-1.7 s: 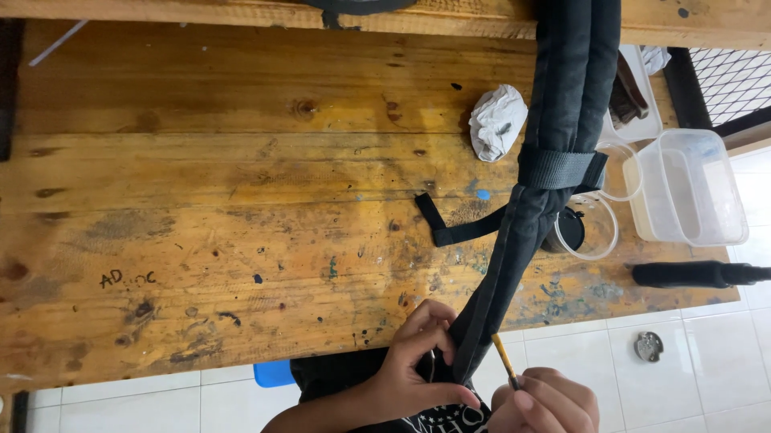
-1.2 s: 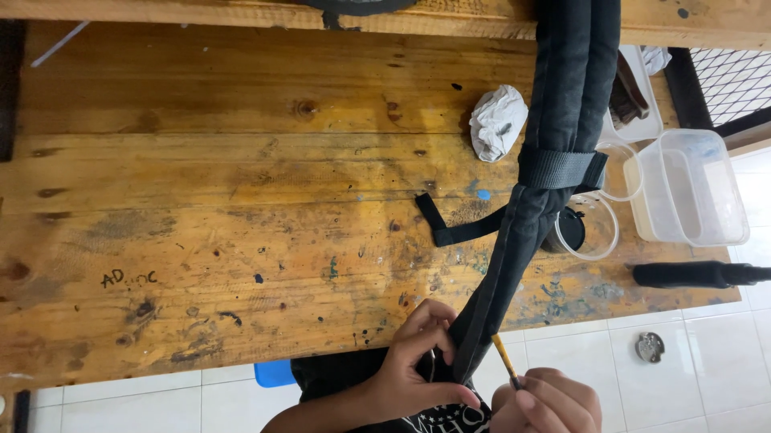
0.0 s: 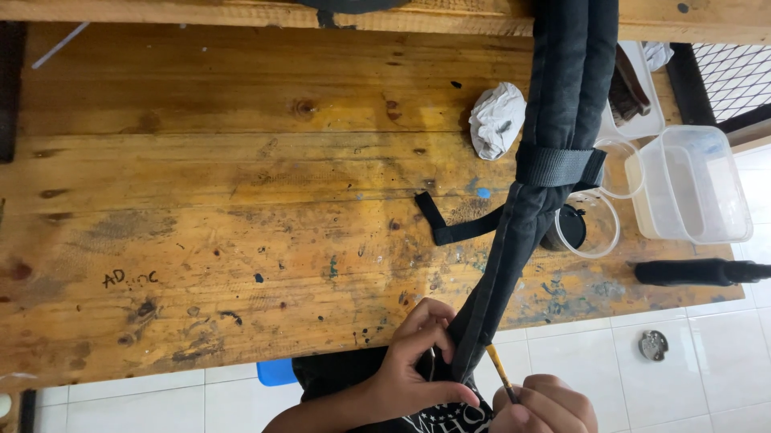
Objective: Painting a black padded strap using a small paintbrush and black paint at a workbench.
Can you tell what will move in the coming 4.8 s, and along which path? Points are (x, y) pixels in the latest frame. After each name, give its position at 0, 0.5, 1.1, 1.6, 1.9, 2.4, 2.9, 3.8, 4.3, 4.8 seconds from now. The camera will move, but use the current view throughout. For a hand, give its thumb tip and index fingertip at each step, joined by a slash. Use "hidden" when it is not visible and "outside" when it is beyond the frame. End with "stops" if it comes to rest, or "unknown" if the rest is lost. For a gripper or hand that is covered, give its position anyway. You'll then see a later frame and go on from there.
black padded strap: (554, 166) (542, 173) (457, 164) (502, 164) (511, 165) (515, 166) (523, 165) (531, 168) stops
small paintbrush with gold ferrule: (506, 384) (679, 412) (634, 248) (664, 275) (636, 307) (527, 390) (484, 394) (484, 394) (487, 395) (499, 392)
left hand: (475, 403)/(447, 364) (475, 404)/(448, 366) (421, 328)/(425, 330) (491, 374)/(459, 366) (472, 376)/(458, 354) (471, 386)/(447, 363) (473, 393)/(444, 363) stops
right hand: (516, 385)/(512, 394) (692, 367)/(637, 381) (618, 234)/(612, 232) (655, 255)/(648, 253) (632, 281)/(623, 276) (534, 393)/(558, 423) (484, 417)/(488, 400) (487, 413)/(484, 411) (497, 413)/(494, 411) (511, 410)/(511, 408)

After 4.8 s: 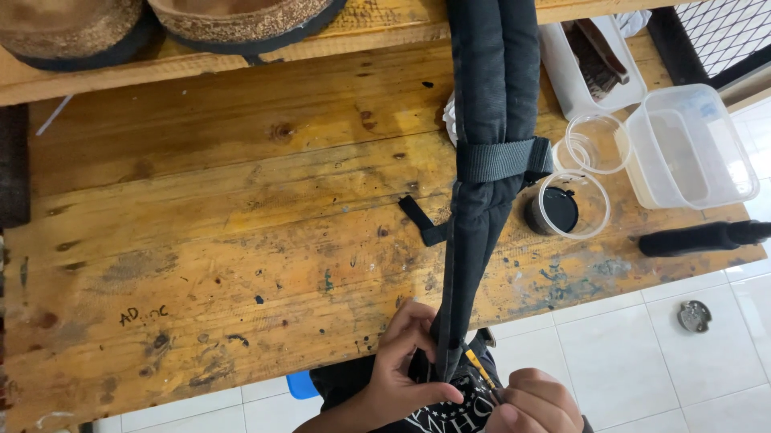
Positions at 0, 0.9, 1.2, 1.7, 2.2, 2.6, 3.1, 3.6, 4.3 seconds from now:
black padded strap: (493, 160) (494, 161) (491, 162) (488, 162) (488, 163) (490, 161) (490, 161) (487, 162) (474, 165)
small paintbrush with gold ferrule: (492, 387) (491, 396) (498, 383) (502, 386) (499, 382) (494, 390) (496, 396) (493, 388) (660, 387)
right hand: (506, 404)/(504, 402) (497, 400)/(498, 420) (504, 390)/(518, 397) (500, 389)/(520, 394) (506, 391)/(515, 394) (502, 398)/(497, 405) (508, 401)/(499, 411) (506, 404)/(506, 402) (636, 323)/(602, 333)

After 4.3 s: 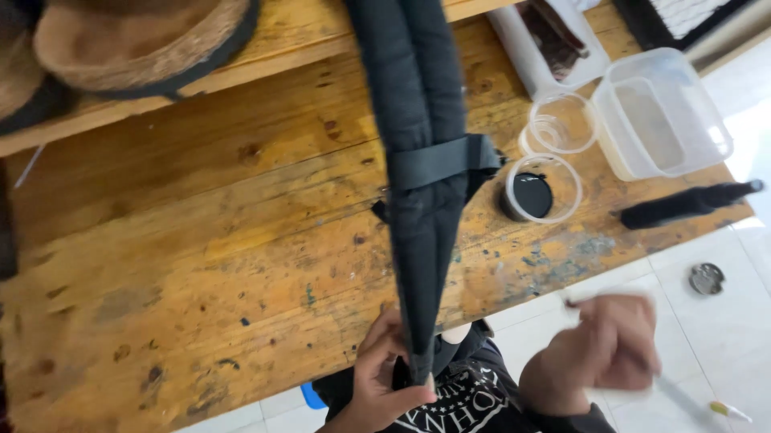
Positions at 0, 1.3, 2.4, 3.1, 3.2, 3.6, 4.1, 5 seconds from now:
black padded strap: (429, 162) (414, 167) stops
small paintbrush with gold ferrule: (638, 364) (589, 257) (589, 271) (580, 269) (578, 271) (514, 390) (466, 375) (470, 368)
left hand: (437, 385)/(421, 369) (415, 367)/(429, 353) (417, 371)/(426, 361) (416, 371)/(425, 365) (415, 371)/(431, 360) (411, 363)/(431, 351) (411, 364)/(427, 358) (411, 361)/(428, 349)
right hand: (610, 302)/(578, 316) (577, 231)/(565, 227) (577, 243)/(586, 255) (571, 242)/(577, 259) (570, 241)/(571, 253) (521, 409)/(520, 398) (480, 407)/(477, 384) (493, 393)/(479, 375)

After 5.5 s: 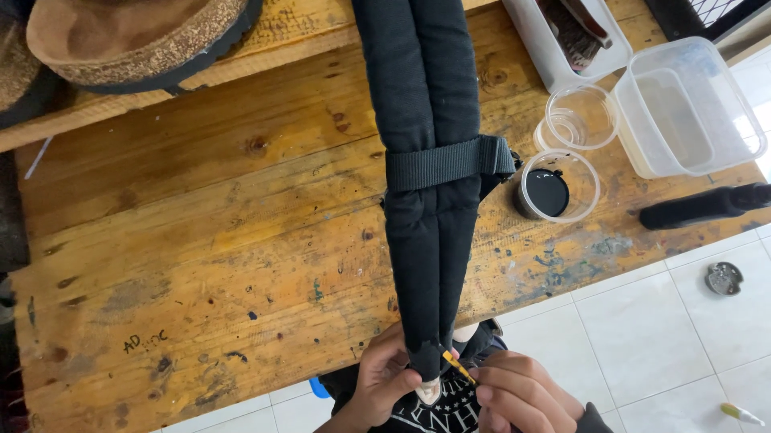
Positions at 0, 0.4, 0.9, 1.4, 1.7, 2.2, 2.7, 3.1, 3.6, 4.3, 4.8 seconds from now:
black padded strap: (431, 166) (429, 167) (428, 166) (431, 165) (433, 166) (436, 165) (439, 166) (439, 165) (436, 167) (428, 165) (415, 165)
small paintbrush with gold ferrule: (473, 380) (476, 376) (472, 374) (464, 382) (468, 390) (465, 391) (462, 394) (459, 388) (468, 384) (672, 308) (617, 210)
left hand: (419, 366)/(437, 361) (419, 366)/(432, 362) (417, 365)/(431, 362) (420, 366)/(438, 349) (419, 368)/(440, 350) (421, 369)/(436, 358) (419, 371)/(439, 354) (419, 372)/(437, 355) (419, 364)/(440, 353) (409, 358)/(436, 332) (412, 357)/(438, 344)
right hand: (490, 410)/(479, 390) (500, 403)/(485, 385) (490, 398)/(478, 380) (472, 409)/(471, 390) (479, 413)/(478, 395) (478, 403)/(473, 380) (472, 403)/(466, 388) (467, 408)/(466, 387) (478, 399)/(475, 396) (654, 272)/(647, 279) (600, 194)/(588, 194)

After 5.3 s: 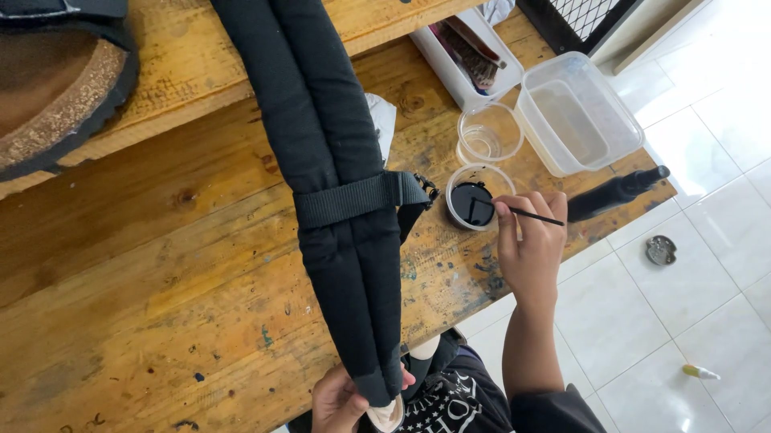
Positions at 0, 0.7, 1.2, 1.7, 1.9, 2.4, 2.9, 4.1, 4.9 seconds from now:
small paintbrush with gold ferrule: (518, 212) (474, 393) (440, 403) (436, 397) (431, 398) (438, 395) (433, 395) (432, 403) (431, 385)
left hand: (359, 390)/(389, 364) (361, 392)/(389, 366) (360, 388)/(395, 377) (357, 390)/(395, 379) (358, 389)/(395, 380) (356, 389)/(392, 380) (356, 390)/(391, 376) (361, 393)/(382, 378) (353, 400)/(387, 360)
right hand: (502, 201)/(495, 206) (474, 398)/(492, 403) (440, 419)/(442, 408) (439, 414)/(438, 401) (437, 407)/(434, 407) (447, 412)/(443, 405) (442, 408)/(436, 401) (430, 415)/(434, 407) (455, 419)/(441, 394)

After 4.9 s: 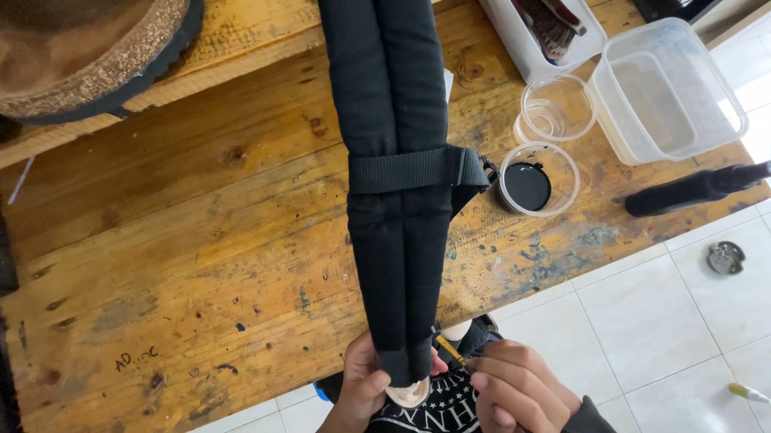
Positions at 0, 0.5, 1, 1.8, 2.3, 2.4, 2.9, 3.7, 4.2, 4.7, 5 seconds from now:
black padded strap: (399, 171) (387, 169) (399, 165) (402, 163) (399, 164) (388, 167) (386, 168) (382, 177) (368, 185) (375, 181) (375, 181)
small paintbrush with gold ferrule: (466, 366) (637, 224) (575, 196) (592, 209) (591, 200) (611, 201) (630, 198) (575, 325) (449, 397) (442, 395) (446, 390)
left hand: (385, 368)/(420, 334) (405, 375)/(408, 326) (411, 376)/(408, 330) (409, 368)/(407, 336) (403, 372)/(402, 329) (399, 376)/(394, 320) (387, 360)/(398, 324) (381, 356)/(392, 322) stops
right hand: (489, 403)/(475, 376) (613, 197)/(592, 207) (556, 184)/(552, 188) (574, 190)/(561, 190) (571, 183)/(560, 189) (590, 185)/(573, 190) (615, 183)/(590, 190) (613, 336)/(592, 352) (457, 416)/(454, 395) (448, 407)/(446, 395) (457, 409)/(450, 400)

